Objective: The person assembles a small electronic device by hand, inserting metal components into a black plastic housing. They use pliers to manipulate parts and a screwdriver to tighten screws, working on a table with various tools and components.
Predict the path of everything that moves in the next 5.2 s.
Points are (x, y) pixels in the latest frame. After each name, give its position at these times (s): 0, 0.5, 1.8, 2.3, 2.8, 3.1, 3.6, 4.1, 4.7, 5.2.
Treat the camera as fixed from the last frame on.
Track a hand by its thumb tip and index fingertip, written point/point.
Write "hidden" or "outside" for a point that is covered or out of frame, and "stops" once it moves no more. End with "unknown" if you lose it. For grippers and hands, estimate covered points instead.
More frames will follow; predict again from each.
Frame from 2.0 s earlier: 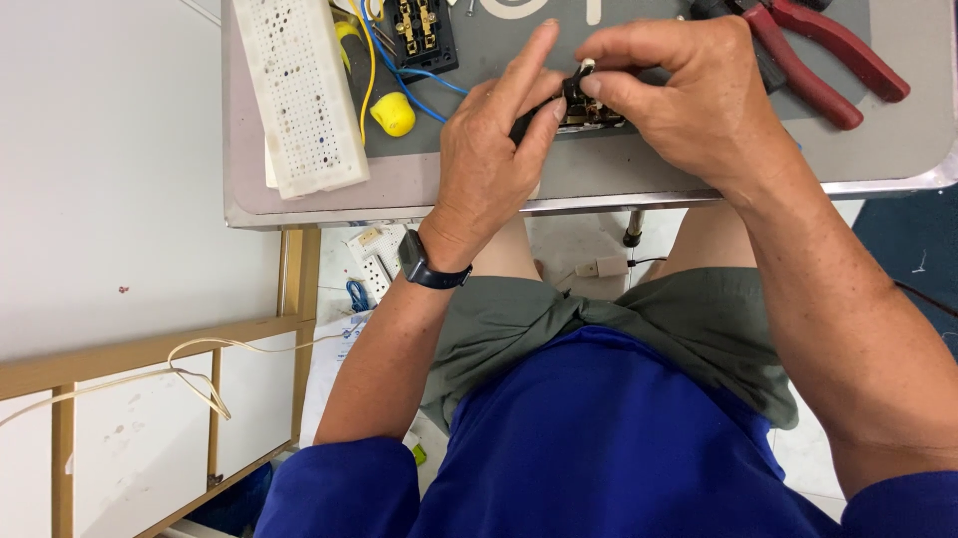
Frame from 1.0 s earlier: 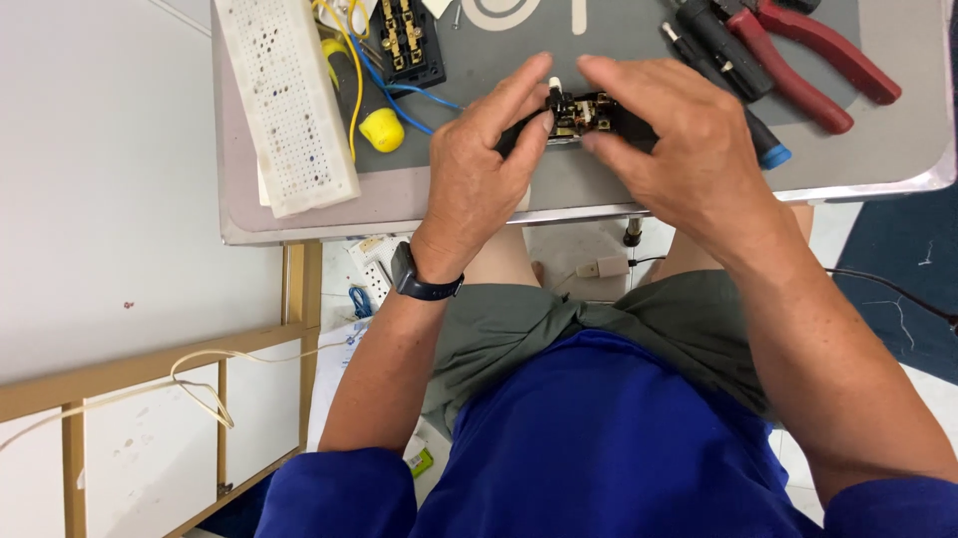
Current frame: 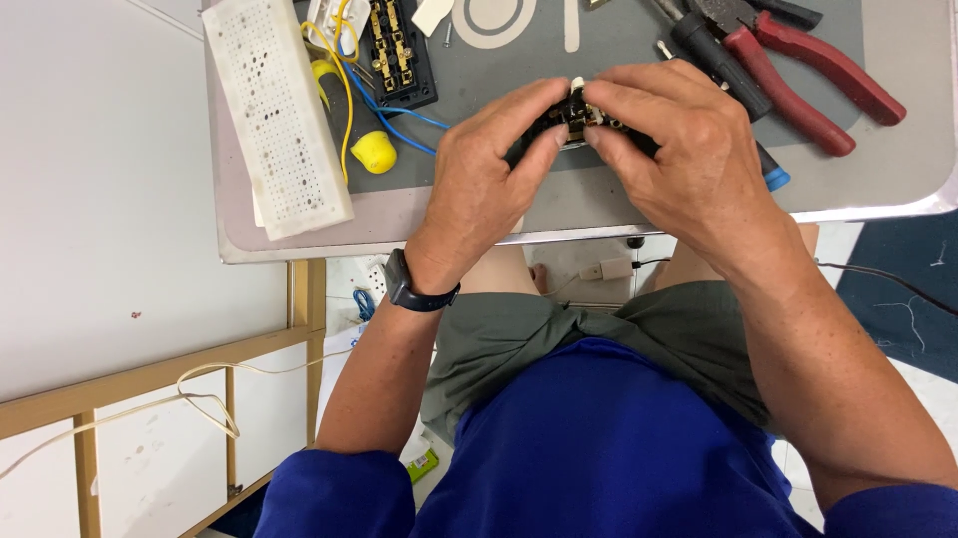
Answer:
black breaker base with brass contacts: (581, 121) (569, 123) (581, 116) (550, 132) (558, 128) (564, 126) hidden hidden (603, 118) (599, 118)
black plastic breaker cover: hidden hidden hidden (534, 94) (542, 80) (533, 72) (580, 83) (590, 88) (521, 37) (521, 36)
black toggle lever with white tip: (576, 93) (552, 117) (552, 117) (552, 117) (552, 117) (552, 117) (552, 117) (552, 117) (552, 117) (567, 126)
left hand: (559, 131)/(562, 83) (426, 66)/(394, 44) unknown
right hand: (595, 118)/(584, 90) (588, 118)/(581, 85) (611, 120)/(611, 64) (568, 110)/(564, 85) (559, 114)/(563, 88) (563, 94)/(555, 88) (603, 100)/(595, 99) (620, 134)/(611, 117) (618, 130)/(634, 89) (613, 129)/(626, 82)

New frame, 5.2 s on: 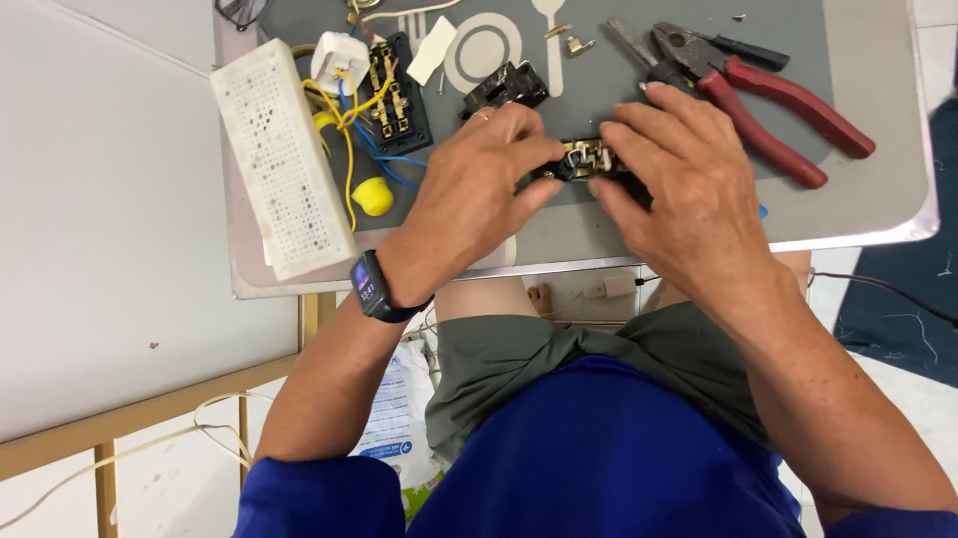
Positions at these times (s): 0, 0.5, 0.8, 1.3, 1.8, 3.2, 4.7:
black breaker base with brass contacts: (584, 160) (581, 156) (577, 120) (635, 65) (581, 185) (574, 187) (586, 187)
black toggle lever with white tip: (554, 169) (527, 104) (478, 124) (463, 135) (505, 158) (575, 177) (585, 180)
left hand: (557, 186)/(560, 153) (538, 114)/(524, 116) (499, 129)/(488, 127) (478, 149)/(480, 119) (491, 142)/(511, 141) (558, 169)/(569, 151) (562, 174)/(577, 158)
right hand: (598, 169)/(607, 129) (584, 171)/(597, 132) (601, 121)/(573, 133) (643, 83)/(629, 50) (581, 202)/(593, 153) (591, 192)/(583, 158) (592, 192)/(578, 158)

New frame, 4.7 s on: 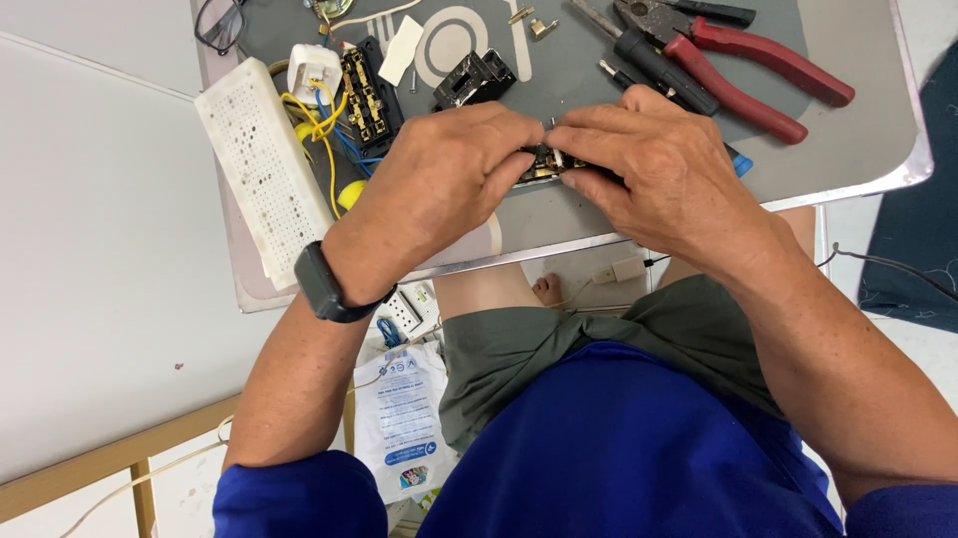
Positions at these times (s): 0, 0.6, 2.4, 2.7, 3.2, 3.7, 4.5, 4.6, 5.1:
black toggle lever with white tip: (536, 152) hidden (514, 152) (531, 179) (543, 168) (520, 185) (526, 179) stops
left hand: (530, 153)/(542, 136) (521, 164)/(541, 139) (510, 172)/(523, 100) (520, 190)/(542, 118) (541, 179)/(548, 163) (521, 194)/(526, 178) (505, 222)/(530, 199) (507, 211)/(530, 198) (520, 208)/(531, 196)
right hand: (565, 169)/(545, 136) (565, 173)/(543, 134) (835, 368)/(809, 330) (580, 201)/(580, 167) (567, 177)/(554, 178) (562, 183)/(565, 144) (577, 162)/(581, 136) (579, 158)/(582, 140) (577, 166)/(579, 146)

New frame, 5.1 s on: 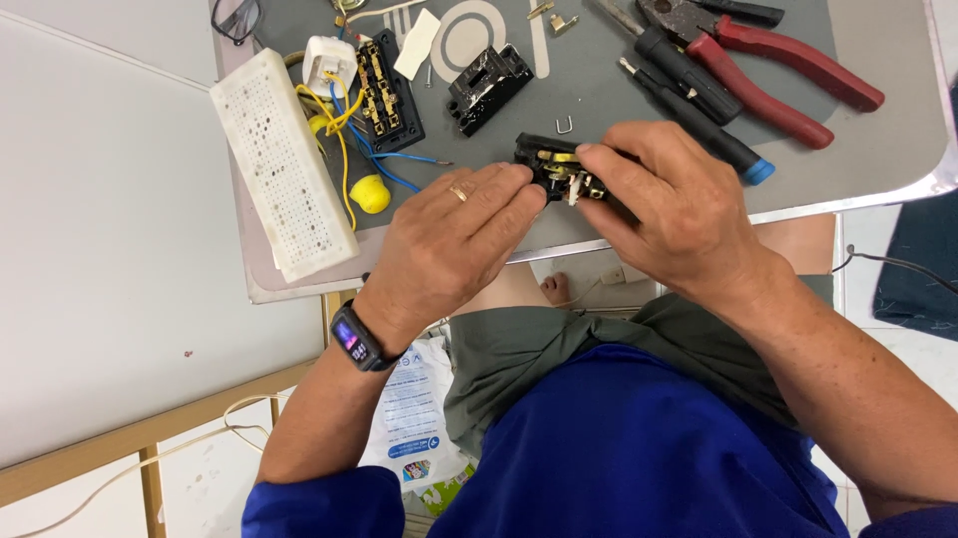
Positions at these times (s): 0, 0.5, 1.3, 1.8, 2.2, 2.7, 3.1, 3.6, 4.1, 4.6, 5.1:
black breaker base with brass contacts: (566, 167) (573, 188) (554, 193) (555, 199) (557, 198) (559, 194) (560, 195) (563, 199) stops
black toggle lever with white tip: (539, 176) (540, 192) (525, 173) (535, 165) (533, 164) (525, 156) (538, 161) (538, 168) (534, 181) (536, 189) (533, 181)
left hand: (526, 210)/(538, 198) (546, 198)/(542, 180) (522, 172)/(540, 168) (532, 166)/(547, 158) (528, 165)/(543, 162) (522, 153)/(531, 154) (533, 158)/(548, 157) (541, 175)/(541, 172) (542, 186)/(538, 182) (538, 199)/(544, 173) (531, 183)/(544, 190)
right hand: (585, 169)/(588, 149) (573, 203)/(569, 169) (565, 204)/(561, 167) (573, 209)/(557, 170) (579, 198)/(559, 172) (582, 194)/(560, 166) (582, 195)/(565, 170) (580, 194)/(568, 174) (587, 200)/(573, 155) (593, 203)/(577, 151) (594, 206)/(576, 150)

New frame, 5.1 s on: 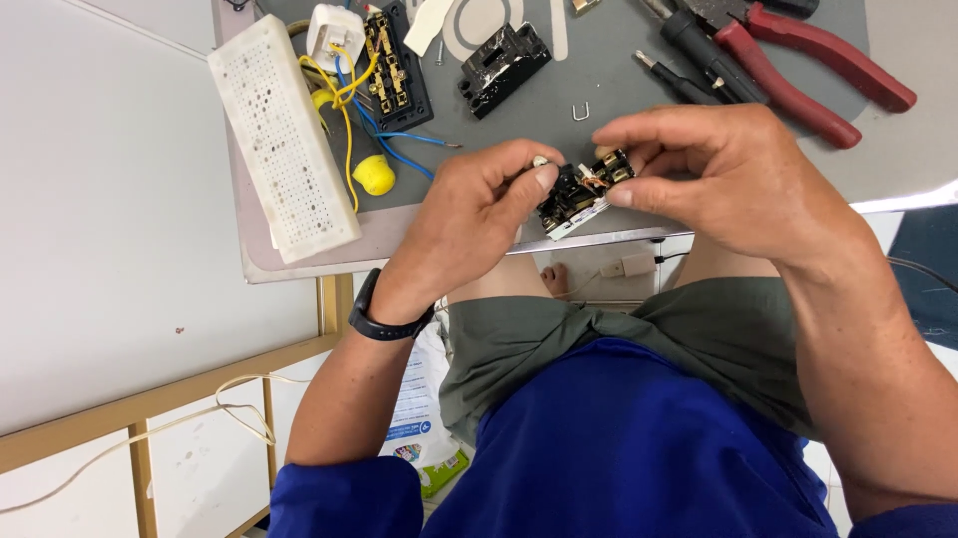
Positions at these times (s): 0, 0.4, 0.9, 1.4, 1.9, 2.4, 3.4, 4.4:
black breaker base with brass contacts: (585, 193) (582, 188) (576, 180) (573, 178) (554, 174) (586, 153) (588, 166) (611, 158)
black toggle lever with white tip: (551, 170) (570, 165) (581, 151) (578, 164) (566, 140) (576, 126) (582, 117) (612, 91)
left hand: (549, 172)/(561, 180) (561, 171)/(578, 154) (573, 155)/(589, 160) (570, 208)/(569, 148) (577, 190)/(533, 111) (597, 198)/(566, 87) (584, 95)/(578, 125) (601, 84)/(616, 62)
right hand: (611, 200)/(597, 140) (605, 199)/(592, 135) (605, 193)/(595, 119) (589, 179)/(585, 144) (567, 121)/(569, 129) (578, 117)/(583, 124) (629, 148)/(604, 125) (664, 134)/(641, 97)

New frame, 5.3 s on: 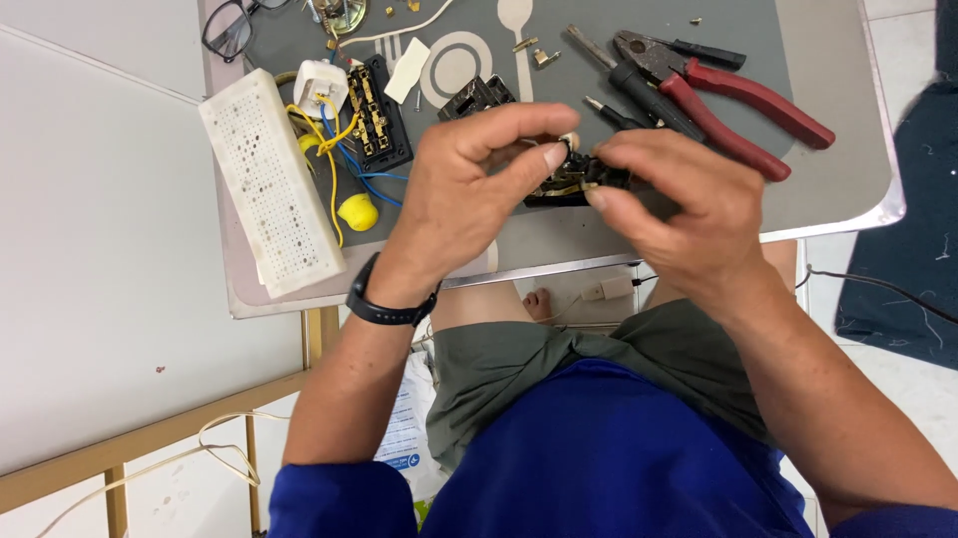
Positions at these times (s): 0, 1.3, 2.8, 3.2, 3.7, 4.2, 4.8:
black breaker base with brass contacts: (576, 184) (604, 194) (599, 167) stops
black toggle lever with white tip: (570, 148) (577, 154) (455, 128) (417, 136) (532, 149) outside outside
dark-framed eyeglasses: (239, 21) (239, 21) (239, 21) (239, 21) (239, 21) outside outside
left hand: (560, 154)/(572, 122) (565, 145)/(582, 124) (442, 134)/(434, 93) (415, 157)/(393, 104) (524, 146)/(502, 154) outside (288, 25)/outside
right hand: (588, 180)/(602, 157) (607, 206)/(623, 140) (600, 178)/(611, 159) (628, 173)/(633, 165) (543, 168)/(526, 127) outside outside

